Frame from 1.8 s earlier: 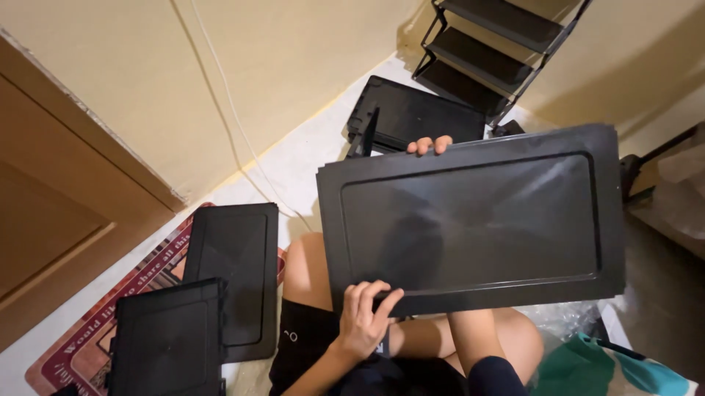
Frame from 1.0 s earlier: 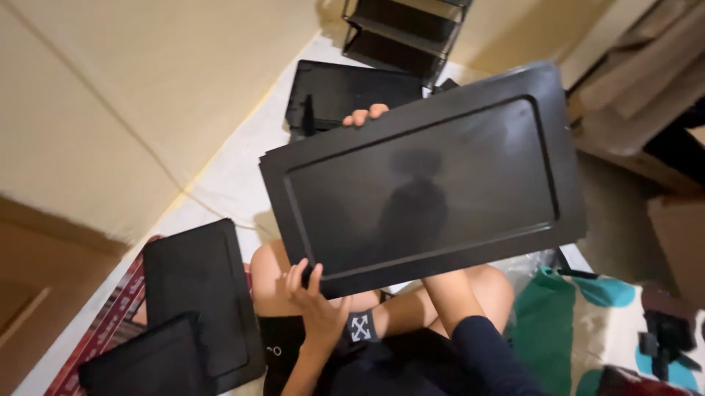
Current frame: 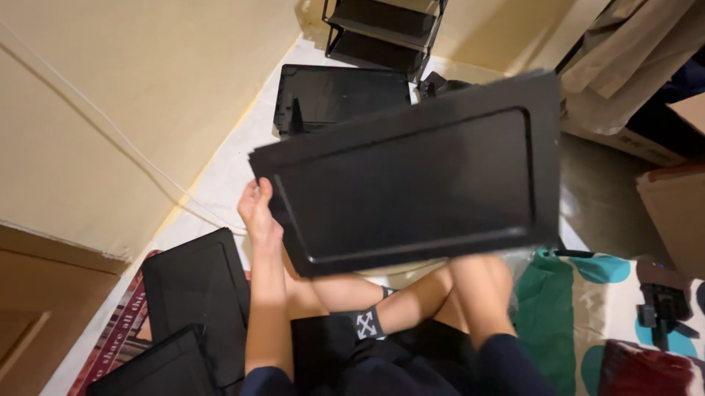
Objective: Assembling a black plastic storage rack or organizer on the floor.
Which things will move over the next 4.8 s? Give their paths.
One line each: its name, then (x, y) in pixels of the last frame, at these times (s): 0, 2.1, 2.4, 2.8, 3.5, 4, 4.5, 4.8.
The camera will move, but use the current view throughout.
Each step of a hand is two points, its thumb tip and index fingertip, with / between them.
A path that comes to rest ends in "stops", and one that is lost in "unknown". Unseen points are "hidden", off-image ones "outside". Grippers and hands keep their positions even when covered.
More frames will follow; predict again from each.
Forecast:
large black plastic panel: (405, 181) hidden (531, 134) (379, 206) (394, 174) (386, 187) (382, 189) (389, 194)
black U-shaped rack frame with side walls: (295, 119) (371, 204) (368, 205) (373, 185) (368, 226) stops
left hand: (266, 178)/(264, 172) (290, 189)/(281, 179) (289, 182)/(282, 179) (291, 182)/(294, 170) stops

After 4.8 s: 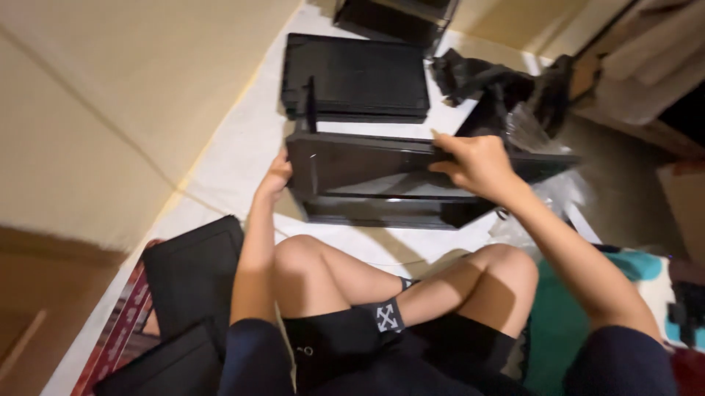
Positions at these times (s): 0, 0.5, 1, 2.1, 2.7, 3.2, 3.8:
large black plastic panel: (410, 169) (412, 167) (413, 168) (404, 185) (406, 188) (406, 189) (405, 203)
black U-shaped rack frame with side walls: (380, 207) (387, 210) (386, 213) (394, 154) (398, 153) (398, 155) (397, 168)
left hand: (300, 158)/(303, 144) (301, 156)/(307, 152) (285, 146)/(290, 139) (410, 175)/(386, 159) (404, 179)/(379, 163) (405, 179)/(381, 165) (404, 195)/(385, 181)
right hand: (435, 167)/(438, 140) (427, 162)/(433, 140) (423, 159)/(429, 137) (520, 190)/(522, 173) (517, 188)/(519, 176) stops

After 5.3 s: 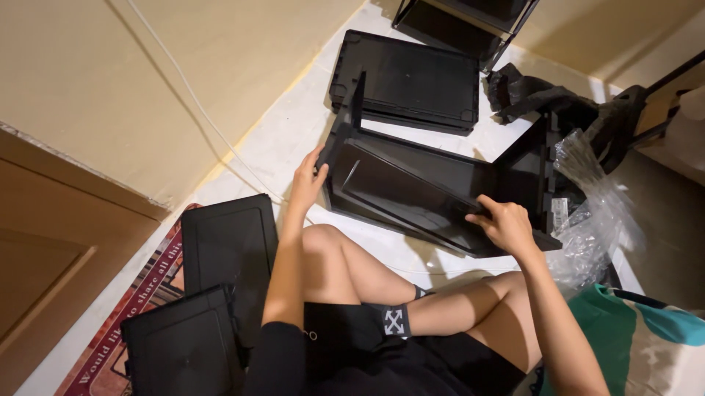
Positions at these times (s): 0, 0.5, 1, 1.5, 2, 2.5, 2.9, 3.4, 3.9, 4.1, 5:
large black plastic panel: (419, 200) (415, 203) (413, 208) (413, 206) (419, 210) (418, 215) (411, 218) (413, 214) (408, 215) stops
left hand: (326, 165)/(321, 145) (324, 160)/(318, 141) (325, 159)/(322, 141) (326, 156)/(325, 142) (421, 207)/(430, 191) (418, 203)/(426, 195) (420, 203)/(426, 195) (339, 156)/(329, 135) (316, 150)/(314, 135) stops
right hand: (467, 216)/(478, 201) (466, 217)/(478, 203) (455, 215)/(466, 205) (449, 214)/(458, 203) (446, 216)/(457, 206) (511, 207)/(519, 185) (475, 219)/(478, 199) (461, 225)/(463, 208) stops

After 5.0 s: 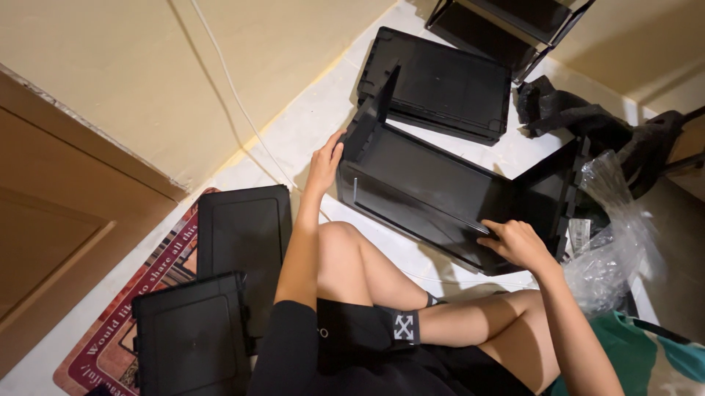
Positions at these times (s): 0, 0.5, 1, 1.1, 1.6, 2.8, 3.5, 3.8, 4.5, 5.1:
black U-shaped rack frame with side walls: (438, 181) (440, 180) (440, 181) (441, 182) (440, 180) (447, 182) (449, 182) stops
left hand: (342, 143)/(342, 129) (343, 142)/(345, 128) (344, 142)/(346, 128) (344, 142)/(346, 127) (344, 141)/(346, 127) (445, 226)/(448, 212) (440, 216)/(445, 204) (436, 215)/(442, 203) stops
right hand: (480, 240)/(484, 222) (480, 237)/(486, 219) (480, 237)/(486, 220) (480, 238)/(486, 221) (481, 238)/(486, 220) (508, 234)/(513, 225) (549, 249)/(552, 222) stops

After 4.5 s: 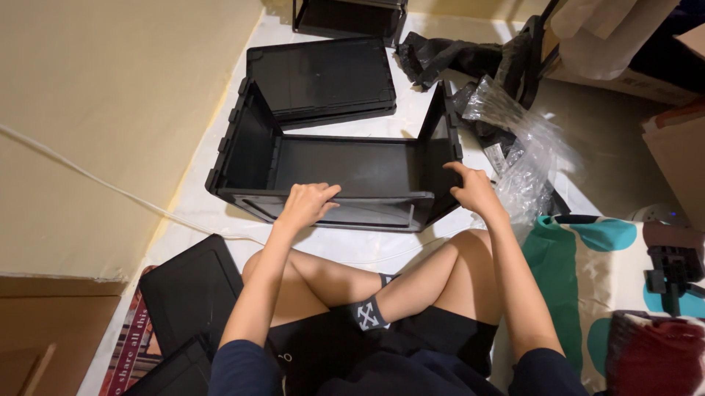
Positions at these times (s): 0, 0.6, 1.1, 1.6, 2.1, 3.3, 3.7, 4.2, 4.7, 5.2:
left hand: (338, 204)/(334, 191) (340, 204)/(337, 191) (340, 205)/(339, 190) (341, 206)/(343, 189) (342, 207)/(345, 190) (362, 188)/(349, 160) (358, 182)/(339, 146) (360, 180)/(340, 145) (359, 168)/(342, 138) (359, 167)/(340, 137)
right hand: (455, 190)/(446, 165) (453, 190)/(444, 165) (439, 175)/(439, 165) (433, 172)/(436, 167) (383, 179)/(391, 170) (375, 177)/(387, 153) (360, 188)/(374, 151) (362, 185)/(377, 148) (361, 174)/(375, 139) (360, 174)/(372, 137)

